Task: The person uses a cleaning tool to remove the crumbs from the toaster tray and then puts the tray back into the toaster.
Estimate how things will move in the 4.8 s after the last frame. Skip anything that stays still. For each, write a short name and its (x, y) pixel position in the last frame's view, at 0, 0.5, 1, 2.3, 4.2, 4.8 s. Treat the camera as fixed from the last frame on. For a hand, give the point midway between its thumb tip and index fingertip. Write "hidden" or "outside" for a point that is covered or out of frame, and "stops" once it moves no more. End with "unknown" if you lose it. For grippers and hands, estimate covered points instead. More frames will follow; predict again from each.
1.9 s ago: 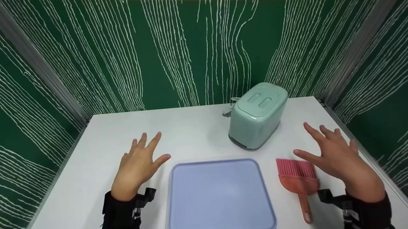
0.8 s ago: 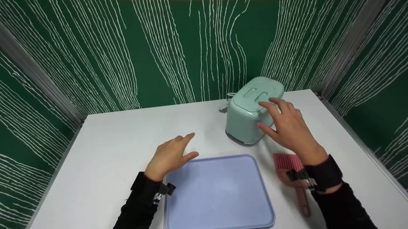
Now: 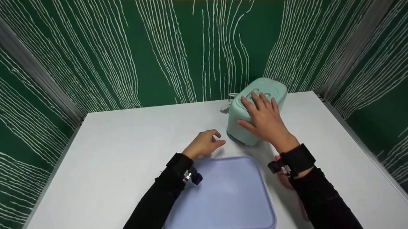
left hand: (231, 138) (241, 139) (245, 135) (244, 139) (242, 139) (240, 141)

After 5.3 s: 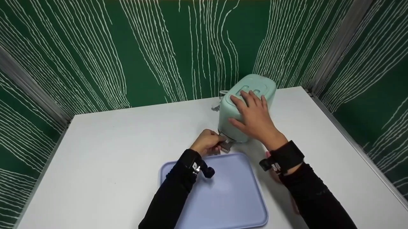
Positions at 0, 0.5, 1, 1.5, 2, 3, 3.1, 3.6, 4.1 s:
metal toaster crumb tray: (226, 143) (225, 143) (224, 144) (223, 144) (223, 143) (219, 146) stops
left hand: (231, 138) (231, 141) (230, 144) (229, 145) (227, 147) (221, 150) (221, 150) (219, 150) (216, 151)

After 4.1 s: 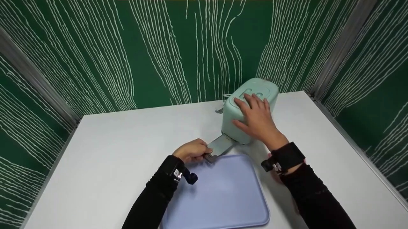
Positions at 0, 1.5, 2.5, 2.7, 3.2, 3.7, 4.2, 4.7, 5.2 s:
metal toaster crumb tray: (219, 147) (216, 149) (214, 149) (213, 149) (211, 149) (208, 149) (204, 151) (201, 153) (200, 156)
left hand: (219, 152) (214, 153) (210, 155) (210, 156) (208, 156) (204, 156) (201, 158) (200, 162) (198, 165)

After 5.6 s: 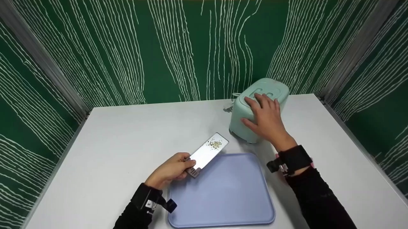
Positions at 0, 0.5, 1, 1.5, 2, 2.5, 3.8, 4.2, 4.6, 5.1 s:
orange hand brush with pink bristles: (283, 177) (283, 177) (283, 177) (283, 177) (283, 177) (283, 177) (304, 157) (308, 161) (308, 157) (295, 149)
left hand: (204, 163) (201, 163) (198, 162) (197, 162) (196, 162) (196, 162) (194, 162) (193, 162) (193, 163) (195, 165)
right hand: (252, 108) (253, 108) (261, 114) (284, 136) (303, 177) (308, 196) (323, 176) (326, 174) (326, 169) (312, 162)

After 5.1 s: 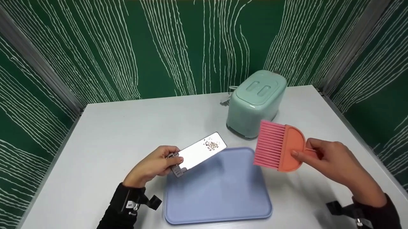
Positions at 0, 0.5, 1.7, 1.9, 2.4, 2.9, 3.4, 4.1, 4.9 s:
metal toaster crumb tray: (198, 153) (199, 155) (200, 158) (200, 158) (199, 157) (199, 157) (193, 161) (189, 162) (196, 160)
orange hand brush with pink bristles: (289, 148) (248, 140) (232, 146) (232, 146) (232, 147) (232, 146) (224, 147) (218, 151) (226, 150)
right hand: (309, 155) (269, 146) (253, 150) (253, 150) (252, 151) (252, 150) (244, 152) (240, 156) (249, 155)

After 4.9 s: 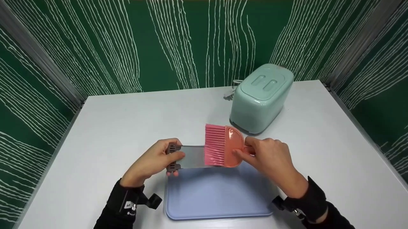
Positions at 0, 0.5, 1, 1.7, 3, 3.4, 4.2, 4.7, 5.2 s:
orange hand brush with pink bristles: (230, 147) (235, 149) (241, 151) (235, 142) (223, 163) (226, 164) (234, 148) (232, 151) (230, 154)
right hand: (253, 152) (258, 154) (263, 154) (260, 149) (252, 159) (258, 159) (266, 146) (264, 147) (262, 149)

